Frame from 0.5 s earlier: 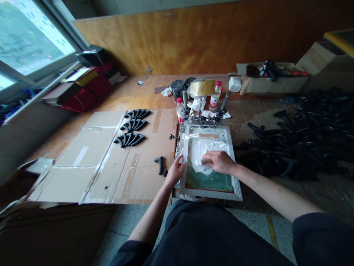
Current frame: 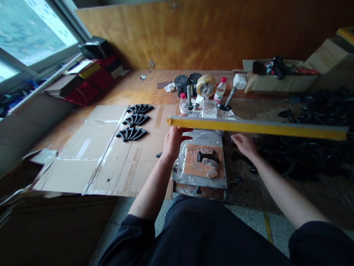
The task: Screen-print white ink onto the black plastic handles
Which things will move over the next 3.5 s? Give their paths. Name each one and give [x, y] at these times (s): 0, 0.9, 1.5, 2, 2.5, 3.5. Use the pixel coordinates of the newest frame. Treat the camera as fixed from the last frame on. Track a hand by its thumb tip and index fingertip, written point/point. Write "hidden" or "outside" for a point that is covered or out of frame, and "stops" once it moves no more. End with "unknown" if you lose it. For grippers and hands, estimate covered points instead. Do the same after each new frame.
screen-printing frame with yellow edge: [238, 126] [238, 121] [227, 138] [210, 157] [211, 157] [238, 116]
ink-covered squeegee: [210, 109] [210, 109] [210, 109] [205, 143] [203, 161] [212, 106]
black plastic handle: [207, 157] [157, 159] stops
black plastic handle: hidden [237, 149] [206, 157] hidden hidden [204, 155]
left hand: [171, 116]/[188, 119] [159, 160]/[158, 168] [174, 124]/[188, 127] [187, 159]/[185, 153] [187, 159]/[185, 154] [202, 155]/[207, 161]
right hand: [232, 136]/[232, 139] [239, 154]/[237, 147] [216, 156]/[210, 153] [204, 147]/[204, 144] [210, 161]/[204, 161] [207, 159]/[208, 159]

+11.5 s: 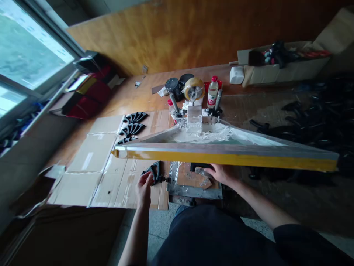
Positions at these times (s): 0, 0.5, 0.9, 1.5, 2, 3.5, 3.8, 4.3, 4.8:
screen-printing frame with yellow edge: [207, 143] [207, 143] [207, 143] [207, 143] [200, 176] [202, 164] [214, 131] stops
black plastic handle: hidden [248, 152] [226, 147] stops
black plastic handle: hidden hidden [257, 161] [196, 174] hidden hidden [194, 169] [137, 188] [130, 195]
black plastic handle: hidden hidden hidden hidden hidden hidden hidden [242, 164] [192, 171]
roll of packing tape: [194, 89] [194, 89] [194, 89] [194, 89] [192, 85] [181, 93] [180, 98] stops
left hand: [152, 174]/[150, 173] [158, 170]/[157, 168] [160, 175]/[159, 172] [150, 144]/[151, 141] [161, 168]/[171, 165] [150, 154]/[164, 149] [170, 155]/[180, 154] [143, 180]/[151, 185] [148, 156]/[151, 163]

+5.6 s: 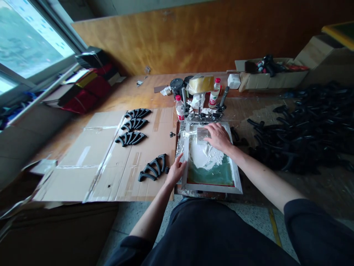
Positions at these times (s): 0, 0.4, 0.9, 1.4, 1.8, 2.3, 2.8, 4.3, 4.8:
screen-printing frame with yellow edge: [210, 155] [210, 156] [212, 156] [231, 112] [228, 114] [228, 114] [228, 114] [210, 158] [220, 149]
ink-covered squeegee: [202, 136] [208, 163] [203, 140] [205, 103] [205, 103] [205, 103] [205, 103] [205, 164] [202, 107]
black plastic handle: hidden hidden hidden [204, 156] [185, 168] [143, 179] [140, 181] stops
black plastic handle: hidden hidden hidden hidden hidden [255, 157] [203, 156] hidden hidden
left hand: [186, 162]/[183, 154] [186, 162]/[183, 156] [186, 159]/[183, 153] [171, 121]/[182, 121] [183, 166]/[187, 171] [148, 176]/[153, 183] [167, 128]/[171, 127] [186, 164]/[184, 158] [169, 138]/[182, 142]
right hand: [207, 138]/[207, 128] [210, 162]/[208, 164] [203, 145]/[198, 137] [215, 150]/[218, 150] [209, 162]/[204, 163] [261, 152]/[253, 150] [210, 158]/[201, 154] [208, 162]/[203, 163] [234, 112]/[232, 112]

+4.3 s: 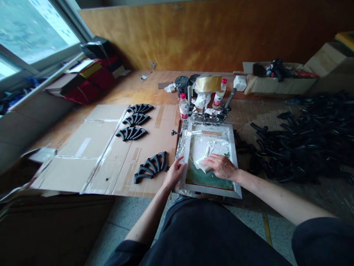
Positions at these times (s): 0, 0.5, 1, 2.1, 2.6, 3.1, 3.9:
screen-printing frame with yellow edge: [210, 159] [220, 151] [235, 116] stops
ink-covered squeegee: [205, 166] [207, 107] stops
black plastic handle: [163, 159] [163, 159] [163, 159] [149, 162] [149, 161] [136, 151] [141, 150]
black plastic handle: [158, 162] [158, 162] [158, 162] [143, 162] [143, 160] [132, 148] [137, 148]
black plastic handle: [152, 166] [152, 166] [152, 166] [137, 162] [136, 159] [126, 146] [132, 147]
black plastic handle: [145, 170] [145, 170] [145, 170] [127, 163] [127, 160] [120, 146] [126, 148]
black plastic handle: [141, 177] [141, 177] [141, 177] [119, 167] [119, 165] [114, 150] [120, 152]
black plastic handle: hidden hidden [202, 156] [163, 158] stops
left hand: [186, 163]/[184, 157] [172, 137]/[185, 141] [195, 156]/[201, 161] [132, 167]/[132, 176] [148, 168]/[142, 162] [136, 156]/[130, 150] [162, 160]/[161, 157]
right hand: [208, 163]/[203, 164] [239, 115]/[236, 114] [205, 158]/[207, 158] [144, 179]/[145, 172] [160, 158]/[158, 157] [225, 153]/[222, 152] [231, 156]/[226, 148]

